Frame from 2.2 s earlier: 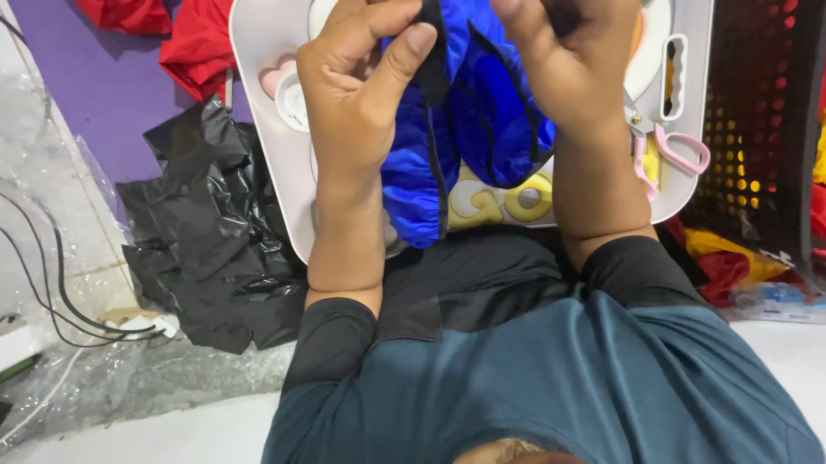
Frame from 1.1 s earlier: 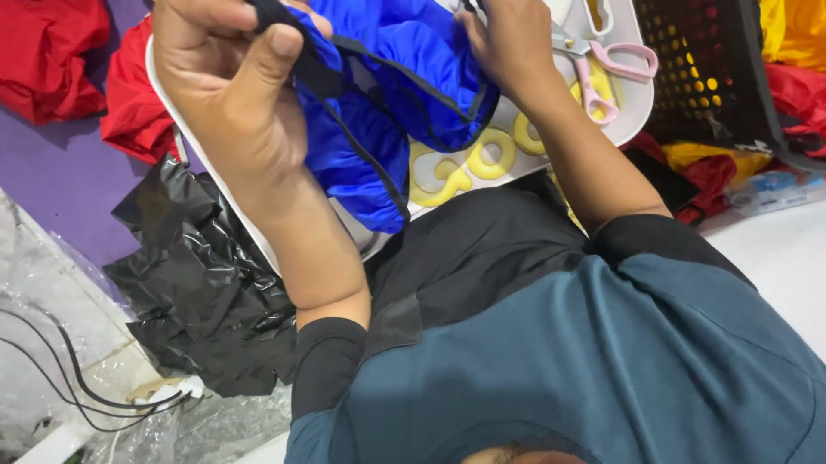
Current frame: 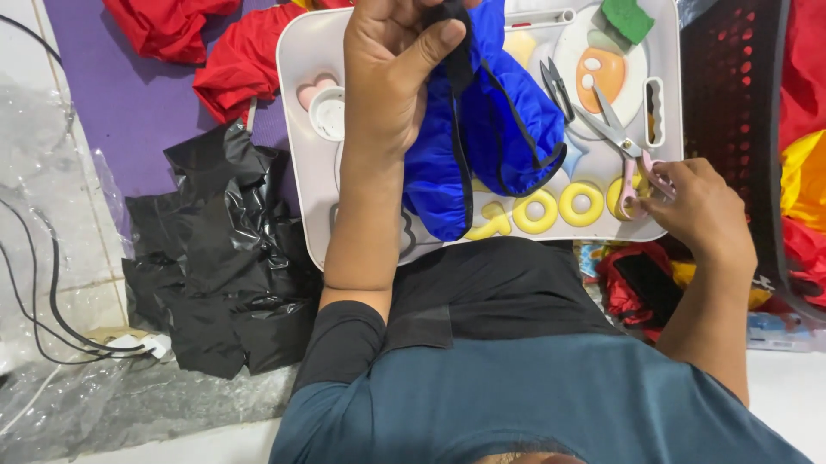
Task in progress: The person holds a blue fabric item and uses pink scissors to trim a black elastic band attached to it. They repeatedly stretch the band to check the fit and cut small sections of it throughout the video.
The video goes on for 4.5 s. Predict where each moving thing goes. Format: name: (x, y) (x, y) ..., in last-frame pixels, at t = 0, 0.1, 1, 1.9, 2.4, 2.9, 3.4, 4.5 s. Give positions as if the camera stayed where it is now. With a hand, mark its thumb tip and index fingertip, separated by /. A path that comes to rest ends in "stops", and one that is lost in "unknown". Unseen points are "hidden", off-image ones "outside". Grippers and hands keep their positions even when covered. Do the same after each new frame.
blue fabric item with black elastic trim: (475, 126) (475, 125) (467, 132) (468, 132) (461, 133) stops
pink-handled scissors: (627, 146) (630, 145) (621, 156) (551, 88) (518, 107) (516, 100) (514, 97) (520, 103)
left hand: (466, 34)/outside (466, 35)/(440, 2) (463, 41)/(439, 13) (452, 38)/(423, 11) (445, 39)/(414, 16) (453, 48)/(425, 21) (456, 52)/(428, 29) (459, 56)/(433, 34)
right hand: (641, 203)/(657, 177) (642, 214)/(661, 175) (659, 214)/(645, 189) (520, 177)/(552, 126) (499, 186)/(532, 139) (501, 178)/(544, 134) (501, 174)/(545, 132) (509, 188)/(550, 130)

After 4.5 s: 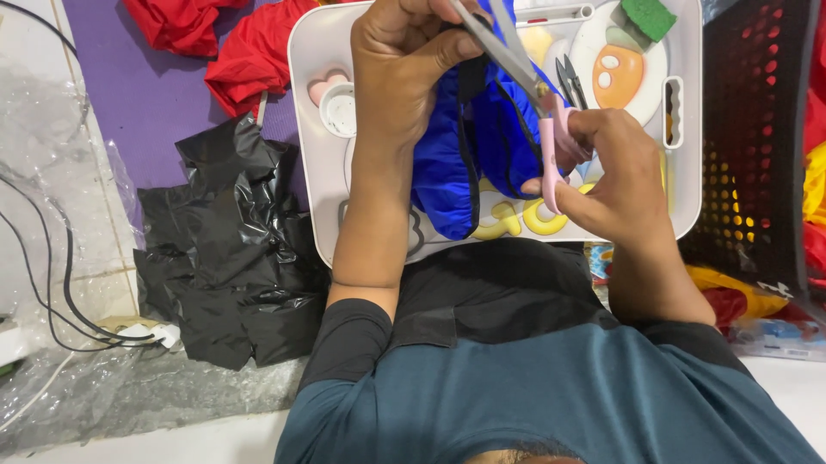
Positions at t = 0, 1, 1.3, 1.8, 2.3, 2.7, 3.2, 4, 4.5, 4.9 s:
pink-handled scissors: (545, 95) (576, 86) (551, 101) (571, 90) (544, 97) (546, 97) (550, 93) (563, 99) (558, 98) (587, 90)
left hand: (481, 47)/(456, 23) (482, 56)/(456, 25) (483, 59)/(459, 28) (481, 52)/(461, 28) (485, 58)/(465, 32) (483, 59)/(466, 38) (484, 61)/(468, 32) (481, 58)/(465, 26) (486, 65)/(474, 34) (480, 50)/(459, 28)
right hand: (522, 185)/(567, 128) (543, 181)/(577, 133) (539, 193)/(574, 138) (546, 182)/(584, 135) (525, 188)/(567, 134) (533, 177)/(567, 131) (534, 171)/(569, 140) (537, 187)/(580, 137) (545, 173)/(591, 130) (556, 180)/(604, 138)

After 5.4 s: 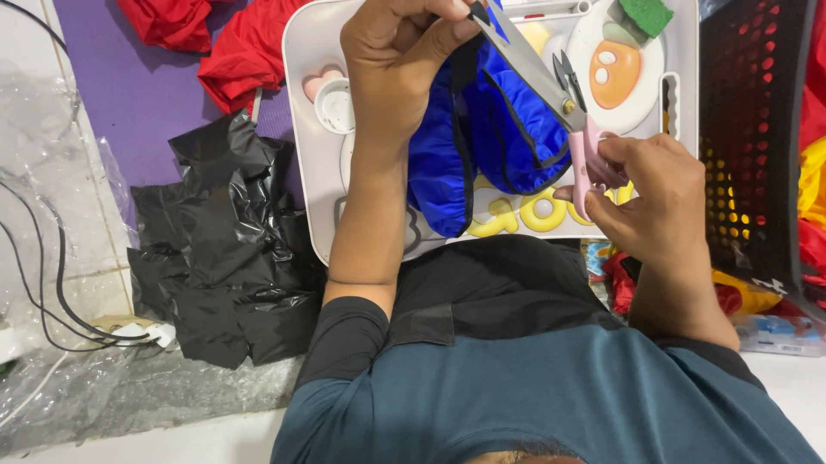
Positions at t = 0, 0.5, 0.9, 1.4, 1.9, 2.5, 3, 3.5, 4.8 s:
blue fabric item with black elastic trim: (478, 124) (478, 123) (478, 125) (487, 130) (489, 133) (472, 125) (457, 136) (429, 127) (417, 129)
pink-handled scissors: (572, 111) (573, 111) (573, 115) (628, 112) (663, 149) (653, 153) (591, 168) stops
left hand: (474, 28)/(456, 13) (475, 26)/(459, 18) (479, 30)/(463, 20) (462, 41)/(443, 22) (426, 53)/(412, 38) (434, 55)/(427, 31) (449, 100)/(452, 87) (388, 85)/(390, 62) (403, 87)/(395, 80)
right hand: (578, 182)/(601, 144) (568, 186)/(604, 147) (562, 193)/(602, 153) (615, 170)/(635, 146) (674, 192)/(689, 189) (660, 213)/(681, 193) (471, 91)/(498, 49) (477, 49)/(491, 44) (463, 55)/(481, 58)

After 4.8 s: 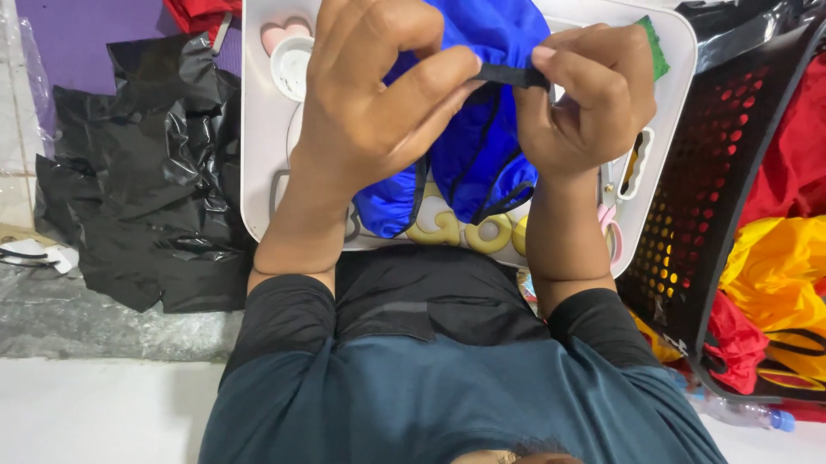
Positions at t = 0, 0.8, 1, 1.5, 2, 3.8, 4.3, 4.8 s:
blue fabric item with black elastic trim: (462, 119) (455, 105) (450, 103) (433, 120) (438, 113) hidden (428, 120) (473, 100)
left hand: (463, 71)/(468, 61) (449, 64)/(452, 41) (449, 63)/(444, 54) (417, 67)/(417, 81) (432, 63)/(426, 50) unknown
right hand: (522, 55)/(548, 64) (525, 51)/(543, 39) (520, 57)/(524, 45) (539, 58)/(538, 49) (524, 48)/(536, 67) unknown

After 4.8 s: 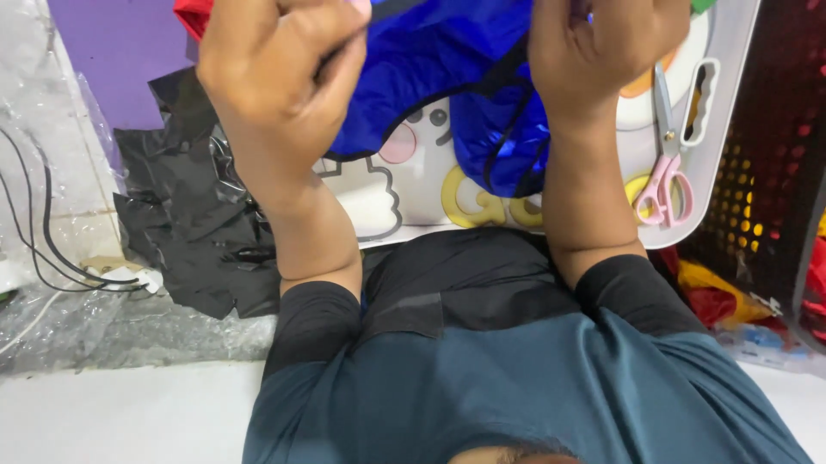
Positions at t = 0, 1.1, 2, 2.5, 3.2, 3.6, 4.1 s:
blue fabric item with black elastic trim: (445, 71) (427, 79) (434, 83) (427, 78) (433, 70) (445, 67) (429, 100)
left hand: (363, 14)/(360, 14) (372, 15)/(378, 5) (351, 24)/(354, 31) (392, 45)/(385, 10) (336, 18)/(310, 45) outside (366, 72)/(371, 59)
right hand: outside/(568, 11) (455, 61)/outside outside (470, 4)/outside outside/(523, 1) outside (505, 55)/(504, 54)

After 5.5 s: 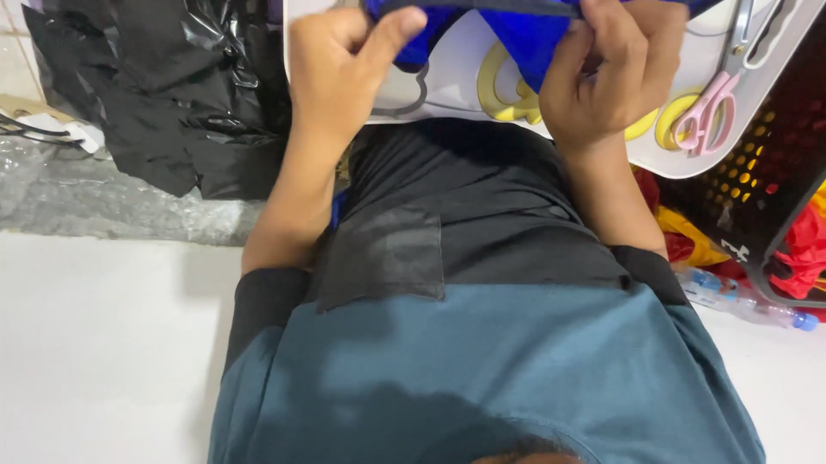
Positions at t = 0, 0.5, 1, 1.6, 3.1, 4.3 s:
blue fabric item with black elastic trim: (510, 26) (556, 18) (400, 14) (418, 22) (400, 42) (457, 51)
right hand: (588, 14)/outside (493, 52)/(518, 47) (562, 14)/(568, 8) (560, 29)/(534, 49) (583, 47)/(555, 50) (563, 52)/(532, 69)

